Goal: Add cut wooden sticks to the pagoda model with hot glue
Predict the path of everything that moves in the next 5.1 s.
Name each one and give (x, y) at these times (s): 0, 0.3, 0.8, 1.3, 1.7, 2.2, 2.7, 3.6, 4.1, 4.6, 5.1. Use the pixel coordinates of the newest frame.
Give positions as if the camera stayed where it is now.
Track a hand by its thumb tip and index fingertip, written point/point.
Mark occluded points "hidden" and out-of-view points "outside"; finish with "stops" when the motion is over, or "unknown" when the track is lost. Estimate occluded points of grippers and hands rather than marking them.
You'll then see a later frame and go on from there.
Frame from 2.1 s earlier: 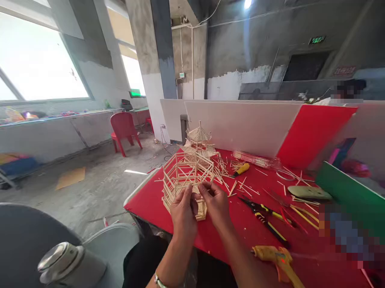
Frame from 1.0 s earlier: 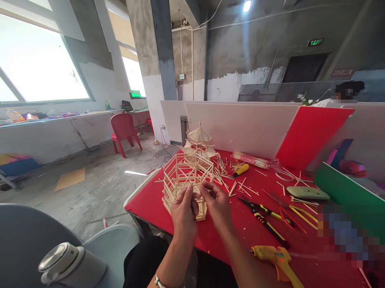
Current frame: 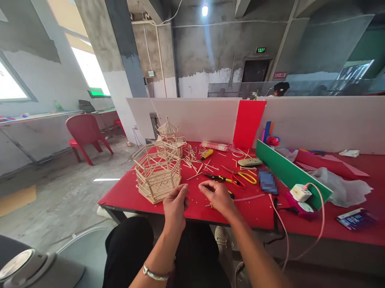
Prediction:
thin wooden stick: hidden hidden hidden (201, 170) (160, 179) (168, 210) (169, 207) (185, 183) (160, 173) (160, 172) (171, 189)
left hand: (189, 185)/(187, 186) (194, 184)/(191, 186) (187, 186)/(185, 189) (148, 191)/(151, 192) (144, 187)/(149, 186) (130, 186)/(133, 179) (134, 183)/(135, 181) (138, 197)/(140, 197) (151, 170)/(154, 178) (150, 170)/(152, 175) (169, 180)/(170, 180)
right hand: (200, 186)/(198, 188) (204, 175)/(204, 175) (195, 173)/(196, 170) (201, 164)/(203, 164) (167, 176)/(170, 178) (177, 190)/(177, 190) (176, 192)/(176, 192) (194, 176)/(195, 177) (170, 174)/(172, 174) (169, 174)/(170, 173) (199, 190)/(197, 189)

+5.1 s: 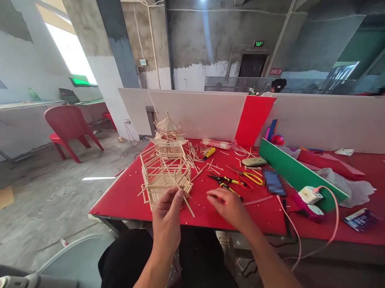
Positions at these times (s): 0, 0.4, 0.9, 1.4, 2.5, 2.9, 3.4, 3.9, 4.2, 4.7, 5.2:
thin wooden stick: (185, 201) (190, 191) (185, 188) (177, 183) (174, 178) (174, 178) (170, 176) (169, 176) (168, 176) (168, 180) (181, 206)
black and yellow cutting pliers: (225, 183) (224, 183) (235, 167) (206, 178) (203, 179) (201, 181) (191, 176) (188, 177) (188, 176) (192, 179) (200, 192)
left hand: (183, 190)/(182, 189) (194, 196)/(191, 192) (176, 197)/(182, 194) (168, 186)/(165, 182) (163, 173)/(163, 181) (163, 173)/(162, 182) (163, 172)/(162, 182) (161, 171)/(161, 181) (160, 171)/(161, 181) (163, 177)/(161, 187) (180, 210)/(182, 216)
right hand: (210, 195)/(206, 194) (224, 186)/(226, 181) (224, 167)/(225, 170) (186, 181)/(192, 181) (187, 181)/(192, 180) (186, 181)/(191, 180) (176, 179)/(183, 176) (175, 178)/(181, 177) (174, 177)/(181, 178) (176, 182)/(181, 180) (187, 206)/(190, 197)

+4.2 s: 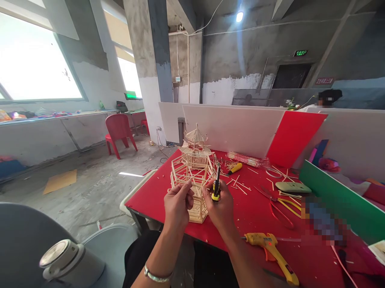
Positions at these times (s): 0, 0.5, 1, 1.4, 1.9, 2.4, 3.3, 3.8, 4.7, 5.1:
thin wooden stick: (198, 185) (198, 188) (209, 218) (223, 224) (243, 198) (251, 186) (250, 188) (252, 189) (241, 202) (216, 191)
black and yellow cutting pliers: (217, 189) (221, 192) (229, 205) (241, 212) (261, 220) (252, 207) (250, 204) (251, 205) (251, 201) (254, 208)
left hand: (192, 179)/(191, 188) (195, 185)/(191, 194) (210, 222)/(209, 229) (223, 229)/(224, 232) (245, 200)/(243, 202) (254, 188)/(252, 191) (249, 191)/(252, 194) (251, 191)/(251, 202) (239, 203)/(242, 206) (211, 193)/(208, 193)
right hand: (203, 187)/(209, 189) (205, 192)/(210, 191) (215, 219)/(218, 211) (227, 232)/(230, 217) (278, 234)/(258, 222) (269, 230)/(252, 199) (260, 218)/(248, 197) (264, 222)/(249, 197) (246, 204)/(243, 189) (225, 192)/(225, 191)

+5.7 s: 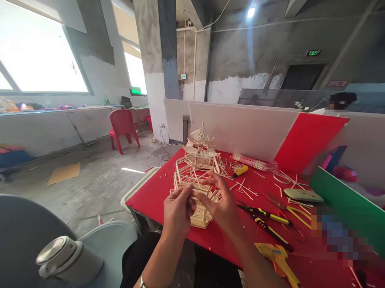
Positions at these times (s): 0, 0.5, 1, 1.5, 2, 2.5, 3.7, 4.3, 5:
thin wooden stick: (198, 189) (199, 185) (198, 186) (215, 199) (241, 216) (248, 215) (250, 235) (254, 241) (250, 242)
black and yellow cutting pliers: (260, 217) (260, 217) (260, 217) (260, 217) (260, 217) (302, 218) (310, 268) (292, 260) (281, 257)
left hand: (196, 184)/(192, 189) (198, 184)/(193, 192) (197, 184)/(192, 191) (217, 200)/(212, 202) (248, 220)/(242, 226) (253, 217)/(244, 223) (253, 241)/(255, 252) (261, 248)/(261, 244) (254, 246)/(258, 254)
right hand: (198, 193)/(208, 172) (201, 186)/(204, 173) (202, 185)/(204, 173) (218, 201)/(214, 189) (276, 235)/(265, 207) (271, 223)/(265, 216) (288, 276)/(269, 223) (282, 274)/(265, 226) (286, 280)/(264, 224)

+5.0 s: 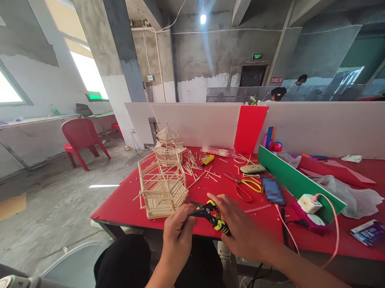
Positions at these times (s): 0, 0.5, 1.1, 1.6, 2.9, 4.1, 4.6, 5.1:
thin wooden stick: (192, 211) (187, 210) (182, 209) (179, 214) (184, 210) (165, 221) (156, 226) (163, 227)
black and yellow cutting pliers: (214, 214) (213, 217) (207, 218) (205, 215) (207, 192) stops
red and yellow handled scissors: (243, 184) (243, 184) (243, 184) (243, 184) (242, 184) (192, 227) (190, 230) (194, 231)
left hand: (195, 213)/(199, 218) (191, 212)/(192, 228) (184, 210)/(187, 222) (183, 213)/(185, 232) (186, 211)/(186, 210) (168, 221)/(172, 218) (164, 225)/(170, 225) (167, 228)/(173, 228)
right hand: (227, 232)/(210, 196) (223, 238)/(210, 205) (221, 236)/(206, 204) (224, 223)/(207, 199) (243, 190)/(246, 189) (197, 248)/(197, 233) (191, 249)/(194, 235) (190, 250)/(198, 235)

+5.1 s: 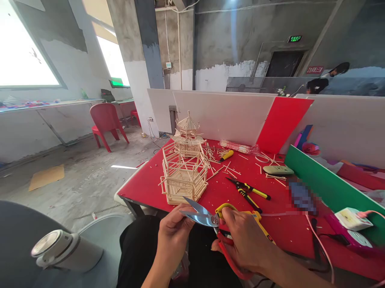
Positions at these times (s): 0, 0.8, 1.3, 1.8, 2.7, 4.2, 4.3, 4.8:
thin wooden stick: (191, 214) (201, 212) (202, 207) (198, 211) (187, 205) (183, 168) (183, 168) (181, 165)
red and yellow handled scissors: (219, 223) (226, 221) (227, 219) (222, 222) (245, 190) (248, 175) stops
left hand: (196, 216)/(200, 217) (203, 215)/(204, 215) (204, 212)/(202, 208) (203, 213)/(202, 211) (190, 208)/(188, 206) (180, 165)/(180, 174) stops
right hand: (213, 239)/(223, 227) (221, 235)/(228, 227) (223, 235)/(227, 224) (214, 239)/(224, 231) (237, 191)/(241, 198) (187, 169)/(186, 169) (187, 169)/(186, 167) (182, 166)/(184, 157)

